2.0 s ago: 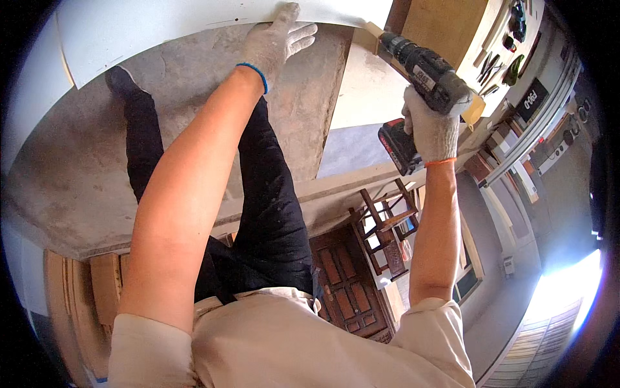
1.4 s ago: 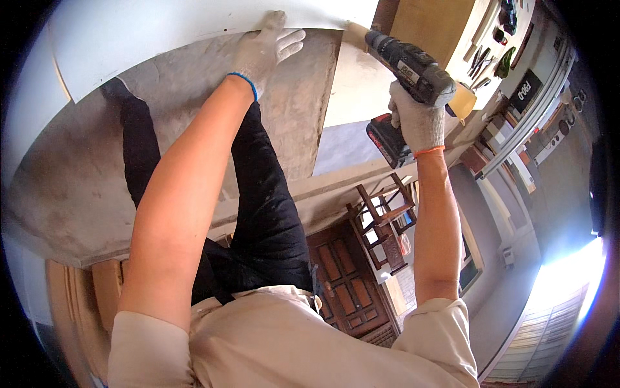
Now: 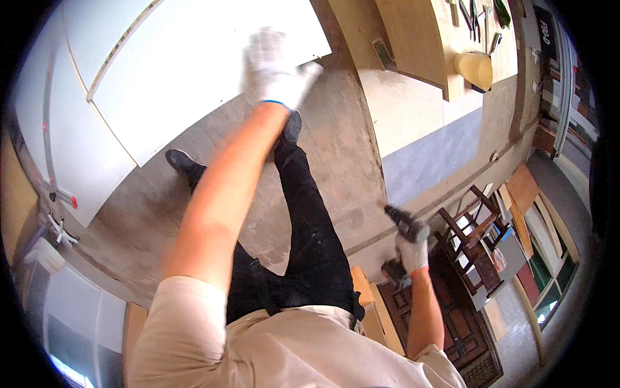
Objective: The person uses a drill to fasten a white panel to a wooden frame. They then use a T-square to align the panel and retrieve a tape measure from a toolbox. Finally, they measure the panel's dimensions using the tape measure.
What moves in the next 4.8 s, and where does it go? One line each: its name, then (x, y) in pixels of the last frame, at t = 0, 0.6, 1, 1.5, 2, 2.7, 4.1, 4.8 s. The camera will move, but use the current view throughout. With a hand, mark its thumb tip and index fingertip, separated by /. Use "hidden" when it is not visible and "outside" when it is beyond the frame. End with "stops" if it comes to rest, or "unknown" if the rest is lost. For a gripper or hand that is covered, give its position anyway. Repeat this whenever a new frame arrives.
black cordless drill: (405, 239) (377, 236) (270, 262) (71, 261) (102, 138) (114, 119) stops
left hand: (325, 79)/(310, 48) (169, 207)/(174, 211) (144, 266)/(143, 257) (174, 311)/(176, 304) (200, 322)/(203, 316) (167, 294)/(167, 289) (98, 286)/(99, 280) (40, 260)/(43, 257)
right hand: (401, 232)/(403, 223) (371, 238)/(375, 237) (256, 278)/(261, 264) (59, 272)/(74, 256) (90, 148)/(102, 140) (122, 142)/(134, 115) (49, 198)/(54, 196) (23, 227)/(29, 224)

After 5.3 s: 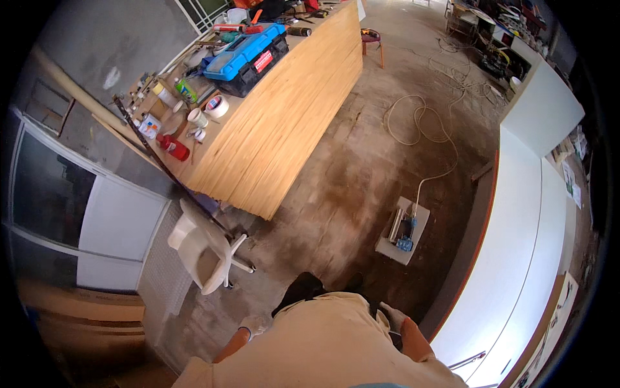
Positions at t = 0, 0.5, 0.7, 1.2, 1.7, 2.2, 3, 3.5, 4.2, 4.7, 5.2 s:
left hand: (265, 321)/(266, 320) (277, 241)/(276, 241) (284, 188)/(285, 192) (299, 164)/(298, 169) (315, 155)/(318, 157) (344, 104)/(343, 106) (446, 143)/(441, 154) (454, 188)/(443, 195) (439, 173)/(436, 173) (400, 202)/(397, 200) (392, 221)/(389, 220)
right hand: (382, 312)/(378, 310) (383, 253)/(372, 263) (395, 239)/(390, 244) (409, 221)/(409, 224) (437, 137)/(435, 142) (408, 196)/(401, 200) (457, 53)/(459, 62) (483, 87)/(485, 94) (414, 273)/(409, 265) (333, 330)/(332, 319) (367, 353)/(363, 346)

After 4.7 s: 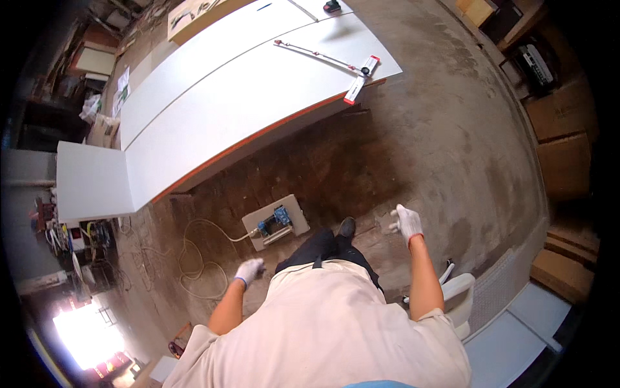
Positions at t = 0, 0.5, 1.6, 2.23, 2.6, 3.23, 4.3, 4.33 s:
silver T-square with red ends: (325, 58) (325, 58) (305, 61) (238, 102) (229, 123) (210, 121) stops
left hand: (263, 266)/(264, 267) (281, 255)/(282, 256) (281, 207)/(281, 208) (243, 158)/(251, 156) (235, 176)/(241, 173) (224, 164)/(228, 166) stops
right hand: (398, 206)/(391, 215) (383, 151)/(382, 160) (341, 92)/(346, 89) (247, 153)/(249, 148) (270, 147)/(275, 145) (288, 136)/(294, 137) (297, 128)/(304, 131) (297, 127)/(304, 131)

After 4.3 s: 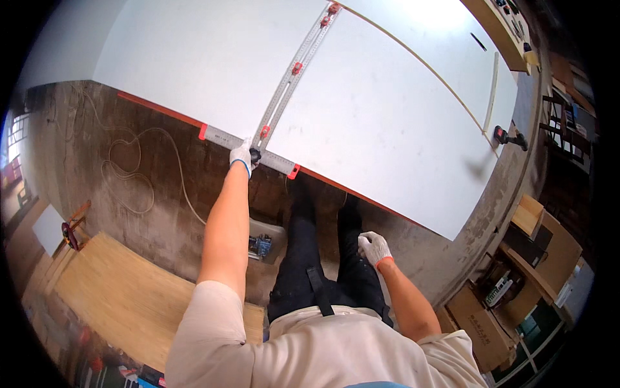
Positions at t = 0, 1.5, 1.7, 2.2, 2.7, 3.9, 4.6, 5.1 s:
left hand: (250, 135)/(251, 145) (244, 139)/(245, 151) (243, 174)/(242, 183) (247, 254)/(247, 258) (288, 257)/(287, 252) (276, 270)/(274, 265) (279, 275)/(278, 270) (267, 246)/(267, 249)
right hand: (362, 238)/(361, 239) (381, 245)/(379, 245) (399, 257)/(397, 258) (402, 263)/(400, 264) (410, 249)/(406, 253) (409, 246)/(407, 250) (417, 237)/(415, 242) (421, 250)/(415, 255)

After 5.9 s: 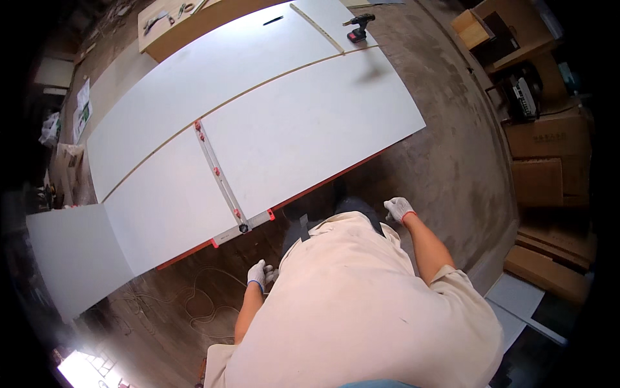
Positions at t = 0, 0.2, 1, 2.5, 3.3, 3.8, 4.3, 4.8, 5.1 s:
silver T-square with red ends: hidden hidden hidden (211, 180) (213, 153) stops
long white panel with upright end: (247, 155) (247, 155) (247, 155) (247, 155) (247, 155) (247, 155) (247, 155) (206, 170) (207, 171)
left hand: (261, 259)/(265, 261) (253, 254)/(257, 257) (260, 265)/(264, 267) (227, 246)/(233, 245) (197, 229)/(195, 234) (201, 244)/(201, 251) (184, 235)/(182, 239) (172, 150)/(162, 143) (170, 148)/(160, 142)
right hand: (385, 203)/(386, 211) (386, 212)/(389, 219) (378, 195)/(383, 199) (213, 172)/(204, 176) (220, 163)/(228, 158) (221, 141)/(226, 136) (213, 121)/(213, 111) stops

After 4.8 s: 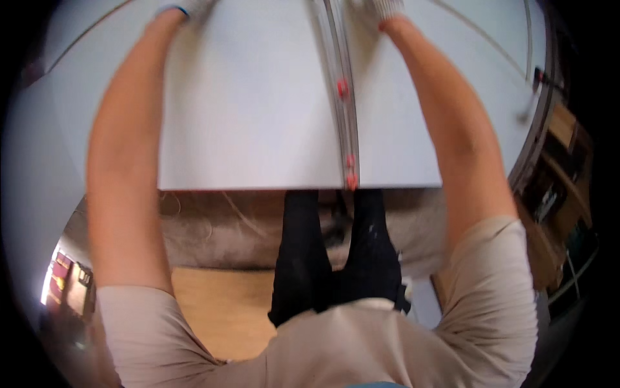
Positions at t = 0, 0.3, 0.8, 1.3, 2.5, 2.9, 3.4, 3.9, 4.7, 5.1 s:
silver T-square with red ends: (339, 68) (339, 68) (339, 68) (312, 66) (302, 72) stops
long white panel with upright end: (276, 63) (280, 69) (261, 83) (293, 100) stops
left hand: outside outside (206, 11)/outside outside (269, 94)/(269, 59) (276, 281)/(270, 275) (319, 270)/(309, 257) (364, 293)/(365, 289) (398, 280)/(397, 274) (389, 290)/(391, 287)
right hand: outside outside (328, 11)/outside (303, 120)/(326, 102) (297, 130)/(305, 123) (409, 180)/(412, 173) (462, 174)/(464, 164) (440, 174)/(437, 164) (374, 252)/(377, 243) (367, 288)/(373, 277)

